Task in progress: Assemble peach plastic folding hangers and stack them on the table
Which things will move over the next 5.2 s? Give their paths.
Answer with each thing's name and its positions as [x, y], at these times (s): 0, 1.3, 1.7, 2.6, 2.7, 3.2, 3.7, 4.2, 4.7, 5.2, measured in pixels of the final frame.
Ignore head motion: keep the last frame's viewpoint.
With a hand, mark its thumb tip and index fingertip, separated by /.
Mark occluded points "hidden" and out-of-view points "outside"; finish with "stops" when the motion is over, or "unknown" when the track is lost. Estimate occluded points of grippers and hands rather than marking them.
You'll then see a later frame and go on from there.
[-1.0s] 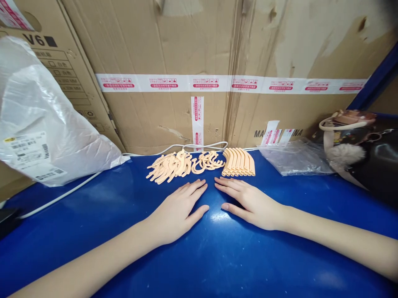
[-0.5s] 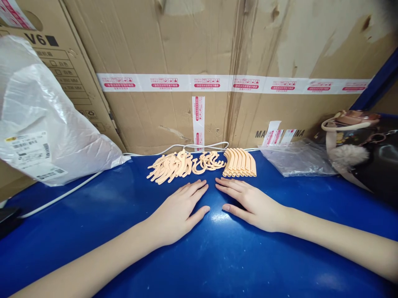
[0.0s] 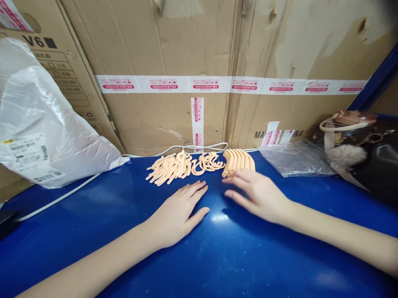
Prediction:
long peach plastic hanger arm: hidden [251, 161] [255, 155] [218, 211] [218, 212] [220, 215] [220, 216] [220, 219] [224, 225] [225, 230]
long peach plastic hanger arm: hidden [248, 162] [253, 158] [217, 218] [217, 219] [221, 223] [221, 224] [221, 227] [226, 233] [227, 238]
peach plastic hanger hook: hidden hidden hidden hidden hidden hidden hidden [222, 189] [228, 207] [227, 212]
left hand: [208, 208]/[209, 187] [208, 209]/[209, 188] [208, 203]/[207, 180] [203, 219]/[199, 220] [203, 222]/[199, 222] [203, 226]/[198, 223] [204, 227]/[197, 225] [204, 231]/[197, 227] [210, 242]/[201, 231] [212, 251]/[202, 230]
right hand: [228, 190]/[224, 183] [243, 156]/[248, 153] [248, 153]/[242, 154] [227, 224]/[237, 222] [228, 228]/[238, 224] [216, 152]/[214, 153] [210, 153]/[212, 157] [218, 179]/[218, 180] [229, 192]/[228, 195] [232, 196]/[222, 201]

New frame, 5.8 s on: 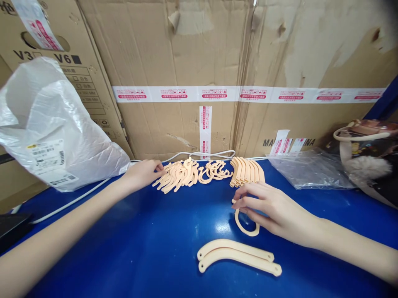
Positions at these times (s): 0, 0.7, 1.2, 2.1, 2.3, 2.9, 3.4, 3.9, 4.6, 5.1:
small peach plastic hanger end piece: [160, 180] [196, 188] [208, 216] stops
small peach plastic hanger end piece: hidden hidden hidden hidden [192, 172] [207, 190] [204, 217] [207, 211] [207, 207] [206, 204]
left hand: [166, 172]/[163, 172] [193, 194]/[187, 199] [195, 201]/[188, 203] [196, 175]/[189, 173] [194, 176]/[190, 174] [205, 195]/[196, 199] [200, 226]/[192, 230] [202, 223]/[215, 221] [199, 217]/[210, 211] [196, 214]/[205, 213]
right hand: [245, 207]/[235, 211] [248, 218]/[239, 223] [250, 220]/[239, 223] [253, 223]/[241, 224] [253, 222]/[242, 224] [254, 223]/[241, 223] [252, 222]/[238, 222] [253, 219]/[238, 221] [252, 218]/[237, 216] [234, 227]/[219, 210]

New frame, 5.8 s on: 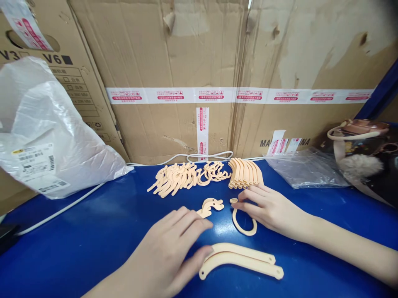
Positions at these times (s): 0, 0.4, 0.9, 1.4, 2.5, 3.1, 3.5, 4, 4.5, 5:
long peach plastic hanger arm: [241, 261] [241, 263] [236, 256] [240, 255] [222, 200] [200, 236] [208, 224] [210, 227] stops
peach plastic hanger hook: [237, 226] [237, 225] [238, 226] [257, 213] [229, 186] [235, 190] [233, 191] [230, 193] [231, 194] [234, 190]
left hand: [208, 245]/[215, 230] [212, 266]/[217, 258] [212, 264]/[207, 255] [221, 259]/[211, 268] [197, 193]/[196, 191] [213, 234]/[215, 237] [212, 233]/[218, 229] [211, 231]/[218, 222] [209, 230]/[219, 222] [206, 228]/[217, 221]
right hand: [244, 208]/[232, 205] [244, 208]/[230, 204] [244, 211]/[227, 204] [244, 209]/[237, 211] [227, 208]/[227, 213] [230, 211]/[235, 202] [231, 207]/[229, 196] [231, 207]/[221, 182] [230, 209]/[221, 185] [230, 206]/[223, 182]

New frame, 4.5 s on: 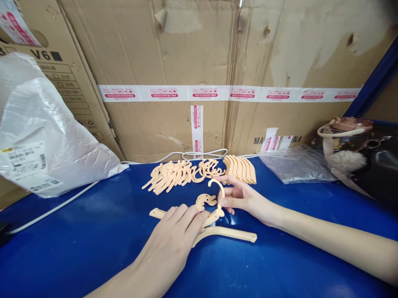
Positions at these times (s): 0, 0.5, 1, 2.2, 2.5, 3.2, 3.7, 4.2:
long peach plastic hanger arm: [224, 232] [224, 232] [224, 232] [221, 220] [218, 217] [217, 229] [214, 232] [213, 232]
long peach plastic hanger arm: [204, 222] [204, 221] [204, 219] [171, 238] [175, 242] [173, 256] [179, 246] [183, 240]
peach plastic hanger hook: [221, 189] [224, 185] [225, 186] [191, 187] [198, 187] [205, 195] [209, 196] [213, 197]
left hand: [198, 222]/[210, 216] [195, 221]/[208, 215] [193, 222]/[208, 213] [197, 203]/[198, 196] [200, 204]/[203, 199] [207, 214]/[209, 211] [210, 220]/[211, 219] [207, 223]/[213, 236]
right hand: [219, 203]/[213, 181] [219, 200]/[213, 177] [218, 202]/[213, 177] [223, 213]/[212, 221] [214, 224]/[220, 227] [215, 236]/[216, 231] [215, 236]/[224, 239] [214, 234]/[223, 240]

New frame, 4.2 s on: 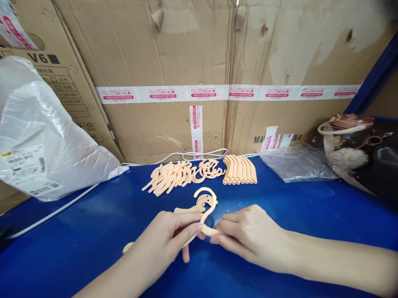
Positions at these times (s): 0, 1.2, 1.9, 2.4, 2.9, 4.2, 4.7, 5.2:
long peach plastic hanger arm: [214, 233] [210, 196] [227, 196] [221, 196] [225, 189] [224, 193] [222, 189] [206, 186]
long peach plastic hanger arm: [183, 242] [220, 241] [233, 224] [216, 223] [212, 231] [218, 229] [216, 236] [221, 240]
peach plastic hanger hook: [213, 198] [224, 218] [228, 205] [225, 204] [222, 201] [221, 204] [219, 201] [203, 197]
small peach plastic hanger end piece: [198, 207] [198, 207] [198, 207] [193, 207] [194, 212] [196, 237] [200, 242] [149, 229]
left hand: [207, 224]/[213, 237] [214, 249]/[217, 239] [204, 232]/[209, 213] [175, 219]/[197, 212] [197, 221]/[198, 215] [201, 235]/[193, 238] [207, 239]/[200, 248] [190, 265]/[191, 267]
right hand: [214, 235]/[224, 240] [217, 208]/[221, 211] [242, 196]/[244, 202] [220, 229]/[228, 227] [219, 239]/[220, 228] [221, 236]/[213, 233] [219, 246]/[213, 227] [224, 198]/[212, 197]

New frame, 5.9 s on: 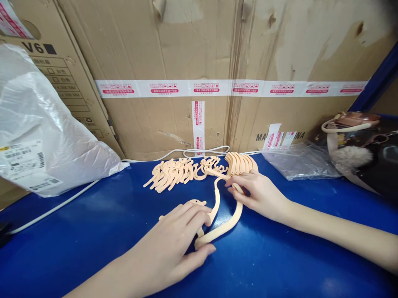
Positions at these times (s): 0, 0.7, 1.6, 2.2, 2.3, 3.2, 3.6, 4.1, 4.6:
long peach plastic hanger arm: [221, 175] [215, 216] [227, 232] [204, 231] [207, 239] [215, 230] [219, 222] [222, 220] [223, 222]
long peach plastic hanger arm: [225, 228] [233, 245] [209, 257] [205, 197] [204, 196] [174, 216] [177, 215] stops
peach plastic hanger hook: [217, 184] [223, 219] [221, 228] [200, 223] [199, 224] hidden hidden hidden hidden
small peach plastic hanger end piece: [193, 204] [193, 204] [231, 178] [225, 209] [227, 222] [232, 204] [231, 209] [238, 213] [242, 220]
small peach plastic hanger end piece: [213, 212] hidden [202, 221] [204, 204] [203, 203] hidden hidden hidden hidden
left hand: [208, 242]/[210, 235] [205, 251]/[227, 260] [209, 224]/[198, 217] [192, 207]/[193, 213] [190, 206]/[193, 211] [223, 234]/[217, 229] [222, 229]/[216, 230] [224, 228]/[225, 223] [222, 230]/[227, 225]
right hand: [232, 190]/[227, 189] [223, 210]/[213, 201] [244, 159]/[240, 160] [229, 210]/[226, 217] [232, 219]/[229, 229] [236, 209]/[232, 214] [233, 211]/[237, 220] [231, 220]/[227, 224] [235, 224]/[223, 214]

